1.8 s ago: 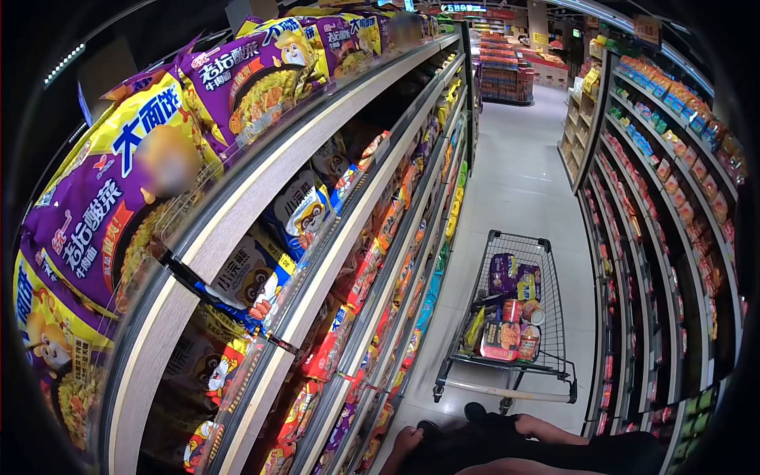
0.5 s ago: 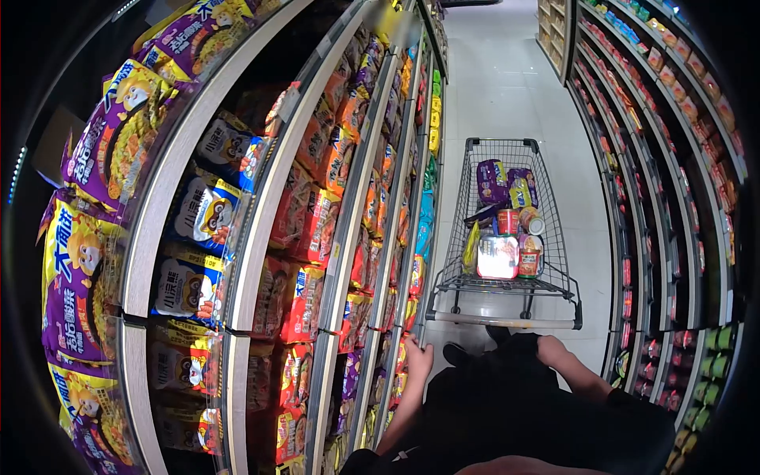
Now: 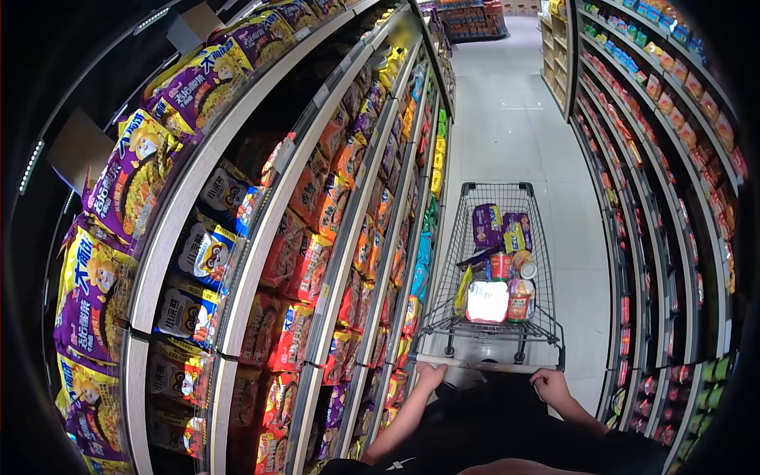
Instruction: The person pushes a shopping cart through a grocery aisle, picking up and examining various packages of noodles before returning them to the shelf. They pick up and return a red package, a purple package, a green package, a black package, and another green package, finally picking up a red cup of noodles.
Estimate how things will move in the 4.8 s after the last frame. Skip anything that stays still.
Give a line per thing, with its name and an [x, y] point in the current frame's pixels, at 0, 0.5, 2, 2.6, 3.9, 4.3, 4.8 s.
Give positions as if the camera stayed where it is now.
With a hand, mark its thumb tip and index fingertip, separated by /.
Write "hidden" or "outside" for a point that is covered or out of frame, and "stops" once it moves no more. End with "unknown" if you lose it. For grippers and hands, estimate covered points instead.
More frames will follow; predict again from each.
metal shopping cart with groceries: [495, 275] [496, 260] [494, 181] [504, 185] stops
red noodle packet: [267, 156] [267, 156] [267, 156] [266, 154] [431, 128] [439, 133] [429, 139]
left hand: [444, 365]/[427, 358] [447, 344]/[448, 346] [427, 259]/[429, 252] [408, 228]/[404, 221] [405, 124]/[408, 128] [411, 127]/[418, 131] [404, 148]/[405, 149]
right hand: [537, 380]/[535, 385] [490, 356]/[494, 345] [485, 219]/[488, 216] [261, 136]/[253, 134] [457, 109]/[453, 115] [462, 113]/[459, 121] [448, 124]/[441, 129]

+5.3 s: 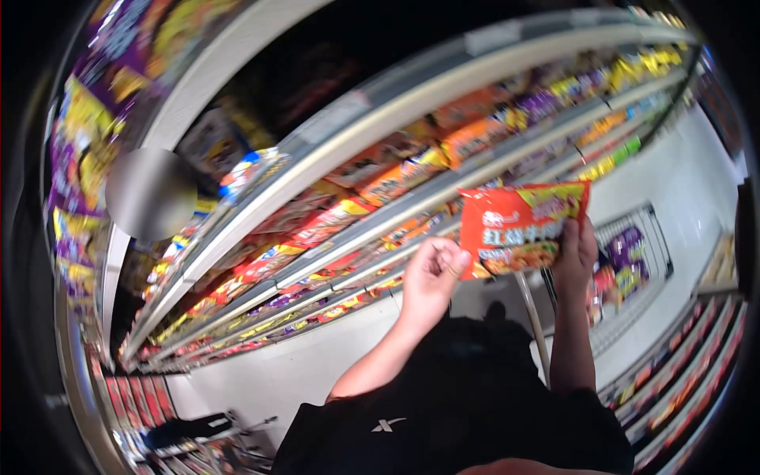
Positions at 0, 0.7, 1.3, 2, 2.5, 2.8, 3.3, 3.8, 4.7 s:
metal shopping cart with groceries: [606, 271] [606, 271] [606, 271] [597, 283] [603, 275] [618, 264] [639, 241] [650, 212] [650, 212]
red noodle packet: [522, 229] [356, 54] [316, 94] stops
left hand: [464, 253]/[457, 255] [401, 279]/[392, 282] [418, 289]/[413, 289] [517, 301]/[535, 280] [536, 303]/[548, 278] [564, 287]/[572, 265] [603, 261]/[612, 239] [560, 223]/[561, 219] [557, 227]/[552, 222]
right hand: [570, 224]/[561, 205] [402, 21]/[403, 28] [382, 58]/[393, 45] [534, 350]/[543, 343] [559, 348]/[562, 344] [587, 331]/[588, 326] [622, 298]/[624, 299] [646, 186]/[646, 184] outside

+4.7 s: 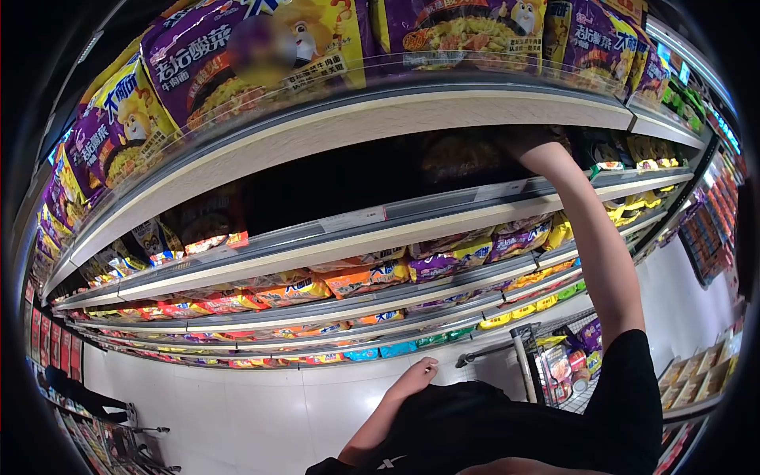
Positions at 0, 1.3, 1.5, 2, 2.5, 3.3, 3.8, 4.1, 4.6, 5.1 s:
metal shopping cart with groceries: [568, 360] [568, 360] [568, 360] [568, 360] [568, 360] [568, 360] [568, 360] [570, 362] [590, 352] [616, 333]
purple noodle packet: [522, 147] [593, 339] [589, 335] [568, 293] [503, 162] [467, 177] hidden hidden hidden hidden
left hand: [437, 369]/[436, 363] [578, 334]/[577, 326] [570, 327]/[569, 317] [530, 311]/[533, 282] [491, 330]/[504, 323] [488, 363]/[498, 356] [535, 346]/[534, 346] [533, 349]/[529, 350] [552, 345]/[548, 344] [595, 323]/[592, 324]
right hand: [494, 136]/[489, 118] [613, 365]/[611, 367] [611, 362]/[610, 364] [606, 299]/[605, 303] [552, 140]/[548, 145] [566, 253]/[566, 242] [553, 416]/[544, 424] [552, 417]/[544, 424] [571, 409]/[565, 415] [611, 384]/[604, 389]

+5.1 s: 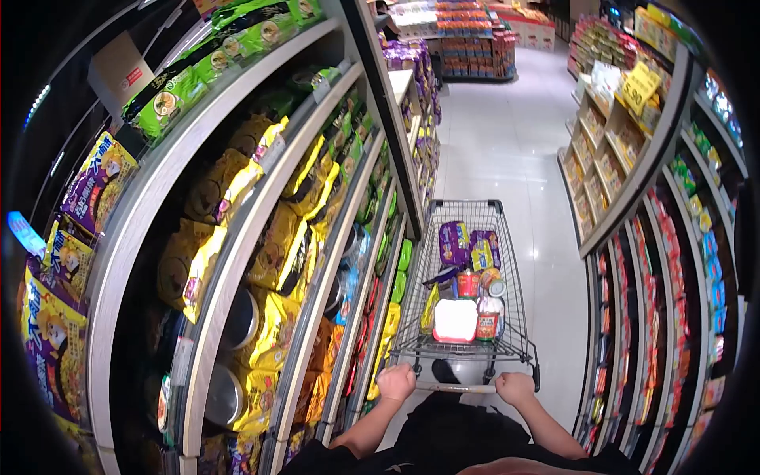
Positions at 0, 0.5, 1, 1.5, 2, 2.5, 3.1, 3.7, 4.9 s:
metal shopping cart with groceries: [463, 297] [476, 243] [479, 210] [474, 204] [473, 194] stops
green noodle packet: [313, 85] [313, 85] [313, 85] [313, 85] [313, 85] [315, 90] [356, 81] [431, 120] [317, 80]
left hand: [408, 369]/[407, 373] [431, 293]/[428, 295] [444, 253]/[440, 250] [447, 254]/[445, 256] [410, 268]/[408, 270] [393, 287]/[394, 286] [388, 204]/[390, 207] [415, 133]/[420, 141] [399, 203]/[410, 207]
right hand: [500, 378]/[502, 381] [516, 305]/[517, 311] [516, 259]/[518, 267] [508, 246]/[513, 252] [373, 90]/[370, 91] [319, 68]/[318, 65] [375, 56]/[370, 63] [457, 107]/[450, 114] [326, 56]/[329, 52]

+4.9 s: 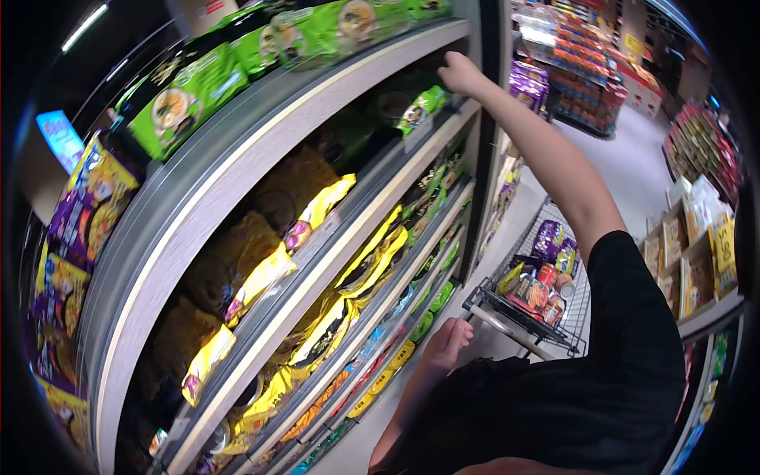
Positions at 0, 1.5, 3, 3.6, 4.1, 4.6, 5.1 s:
metal shopping cart with groceries: [538, 285] [563, 277] [569, 220] [581, 242] [586, 282] [576, 324] [553, 367]
left hand: [459, 325]/[469, 329] [507, 307]/[499, 307] [546, 257]/[540, 262] [582, 303]/[578, 309] [617, 352]/[615, 359] [627, 377]/[625, 381] [615, 383]/[612, 386]
right hand: [438, 68]/[444, 63] [583, 350]/[585, 340] [609, 279]/[606, 271] [634, 284]/[627, 275] [651, 293]/[644, 291] [638, 296]/[631, 297] [599, 302]/[592, 307]

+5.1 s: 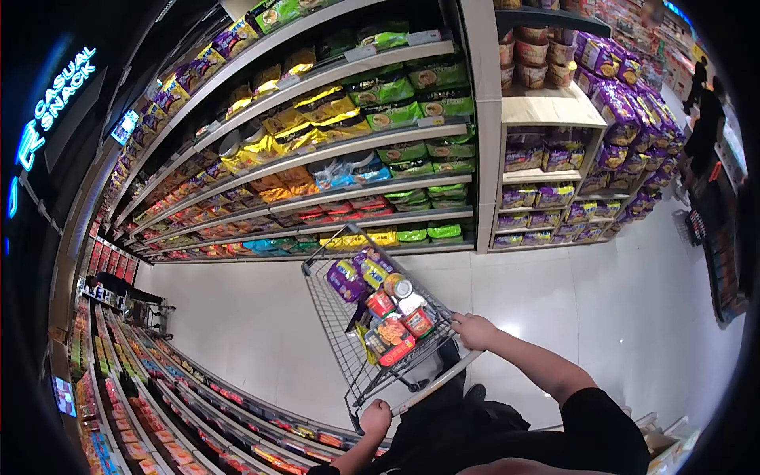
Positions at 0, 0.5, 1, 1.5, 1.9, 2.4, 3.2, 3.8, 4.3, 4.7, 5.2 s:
metal shopping cart with groceries: [380, 315] [339, 291] [317, 276] [309, 277] [299, 270] stops
yellow and black noodle packet: [298, 63] [298, 63] [298, 63] [298, 63] [298, 63] [306, 57] [346, 102] [355, 112] [318, 74] [308, 52] [298, 64]
left hand: [383, 403]/[384, 406] [392, 345]/[390, 354] [378, 309]/[373, 314] [371, 303]/[362, 303] [359, 254]/[351, 255] [340, 229]/[337, 227] [314, 115]/[321, 127] [313, 107]/[316, 118] [317, 157]/[323, 165] [359, 248]/[352, 247] [357, 245]/[351, 242]
right hand: [464, 336]/[455, 330] [438, 271]/[418, 258] [404, 226]/[399, 224] [345, 92]/[340, 94] [320, 48]/[326, 51] [320, 43]/[318, 49] [375, 86]/[371, 90] [382, 97]/[385, 104] [342, 57]/[339, 62] [326, 42]/[326, 45] [312, 56]/[318, 55]

